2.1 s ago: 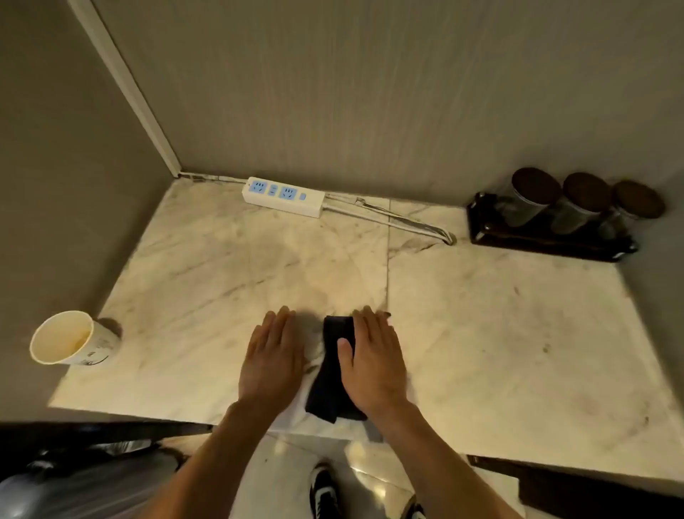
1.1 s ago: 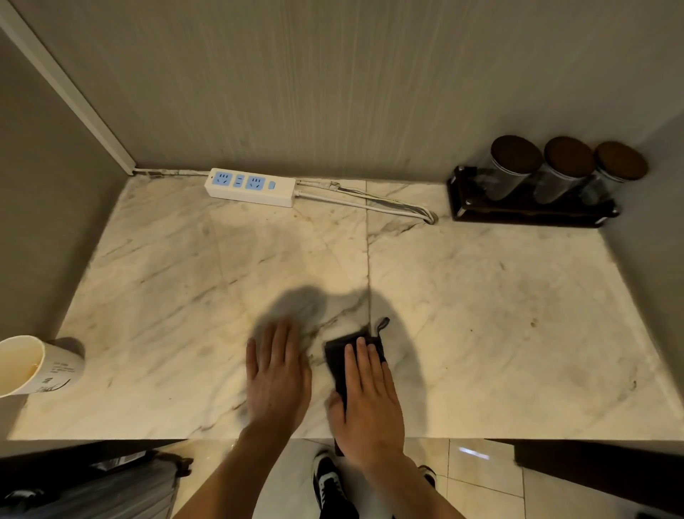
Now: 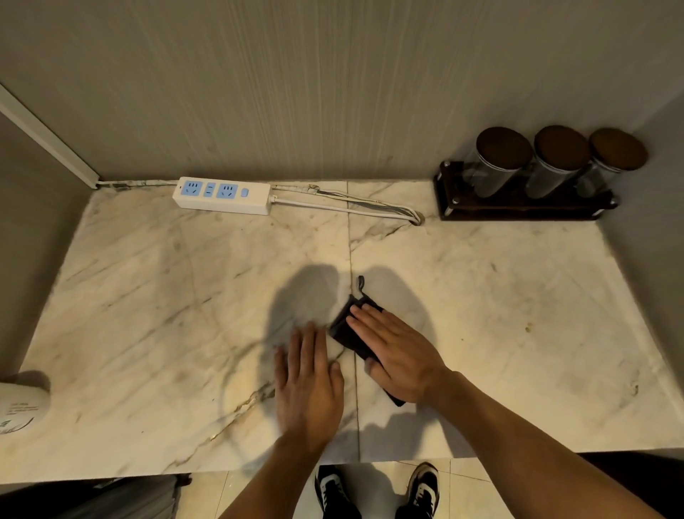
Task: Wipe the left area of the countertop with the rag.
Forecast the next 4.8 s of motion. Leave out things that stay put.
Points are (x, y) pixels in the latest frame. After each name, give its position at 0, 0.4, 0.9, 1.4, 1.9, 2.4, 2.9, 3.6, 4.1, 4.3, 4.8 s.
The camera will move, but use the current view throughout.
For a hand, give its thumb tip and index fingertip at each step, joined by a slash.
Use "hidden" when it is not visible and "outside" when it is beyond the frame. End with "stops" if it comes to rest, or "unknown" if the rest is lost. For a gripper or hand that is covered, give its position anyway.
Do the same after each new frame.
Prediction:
black folded rag: (376, 348) (374, 308) (379, 266) (399, 267) (414, 317) (422, 371) (444, 406) (455, 359) (446, 297) (448, 277) (459, 262)
left hand: (333, 360)/(317, 330) (334, 361)/(317, 332) (334, 363)/(320, 332) (333, 363)/(320, 332) (332, 363)/(317, 331) (334, 360)/(318, 328) (374, 357)/(354, 325) (385, 344)/(360, 315) stops
right hand: (368, 353)/(353, 312) (365, 312)/(353, 274) (361, 269)/(363, 233) (384, 263)/(408, 239) (397, 311)/(428, 288) (399, 366)/(433, 338) (428, 415)/(427, 364) (443, 365)/(427, 324) (433, 301)/(424, 264) (433, 279)/(431, 244) (445, 255)/(464, 229)

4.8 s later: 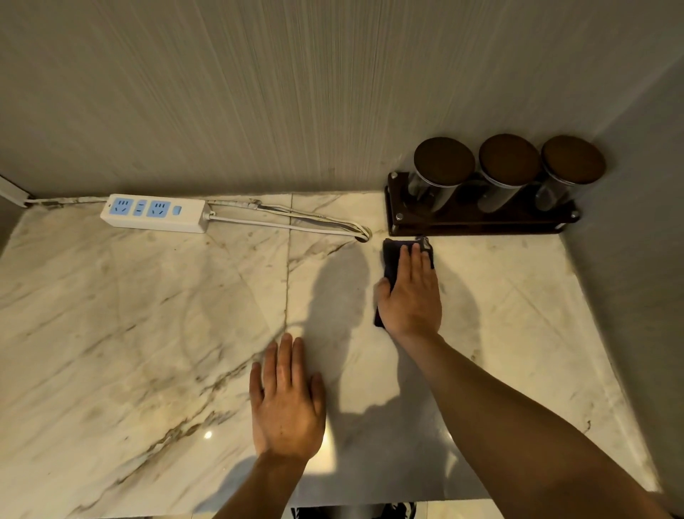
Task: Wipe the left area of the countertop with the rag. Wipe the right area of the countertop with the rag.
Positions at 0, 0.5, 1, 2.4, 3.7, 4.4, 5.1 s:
black folded rag: (404, 282) (422, 317) (430, 384) (469, 393) (483, 279) (506, 351) (536, 438)
left hand: (313, 377)/(293, 344) (314, 377)/(295, 344) (315, 375)/(294, 339) (396, 367)/(378, 333) (392, 366)/(375, 335) (397, 367)/(376, 332) (409, 368)/(388, 332)
right hand: (388, 276)/(410, 246) (408, 311)/(441, 288) (414, 380)/(447, 356) (457, 402)/(437, 358) (470, 272)/(500, 251) (499, 345)/(533, 331) (524, 428)/(547, 389)

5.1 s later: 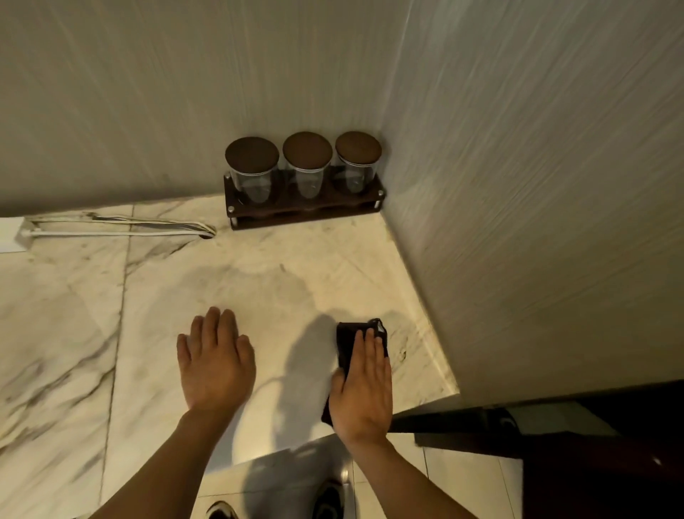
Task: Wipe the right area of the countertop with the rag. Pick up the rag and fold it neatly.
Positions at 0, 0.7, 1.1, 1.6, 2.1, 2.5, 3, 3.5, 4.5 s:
black folded rag: (356, 372) (372, 344) (363, 301) (356, 251) (367, 245) (374, 260) (389, 299) (403, 346) (425, 483)
left hand: (239, 336)/(225, 312) (297, 330)/(279, 302) (297, 333)/(280, 311) (295, 333)/(278, 309) (293, 330)/(277, 307) (293, 329)/(277, 308) (296, 324)/(280, 301) (295, 325)/(279, 298) (313, 348)/(305, 320)
right hand: (343, 366)/(364, 331) (360, 349)/(345, 312) (350, 304)/(339, 272) (340, 249)/(344, 219) (354, 240)/(373, 217) (357, 256)/(382, 233) (379, 295)/(399, 271) (396, 343)/(418, 315) (429, 469)/(409, 455)

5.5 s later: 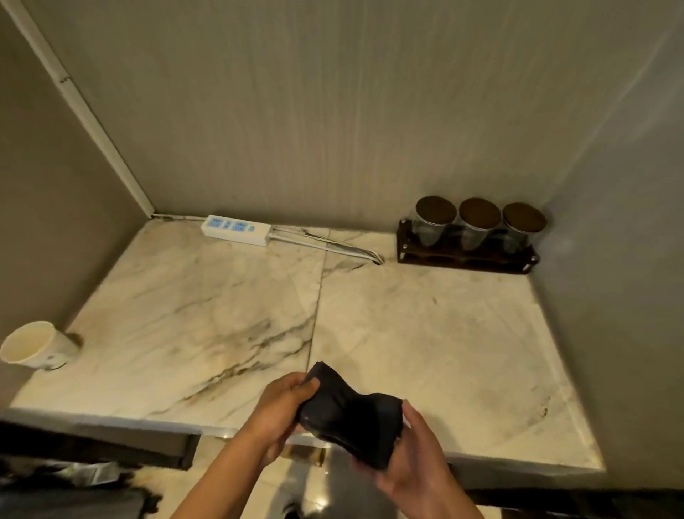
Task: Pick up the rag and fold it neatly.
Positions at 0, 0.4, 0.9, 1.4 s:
black folded rag: (351, 416) (275, 384) (264, 373) (265, 372)
left hand: (316, 385)/(319, 392) (241, 377)/(251, 378) (240, 386)/(237, 387) (238, 377)/(236, 375)
right hand: (386, 405)/(358, 408) (304, 368)/(301, 363) (276, 334)/(279, 328) (289, 323)/(298, 316)

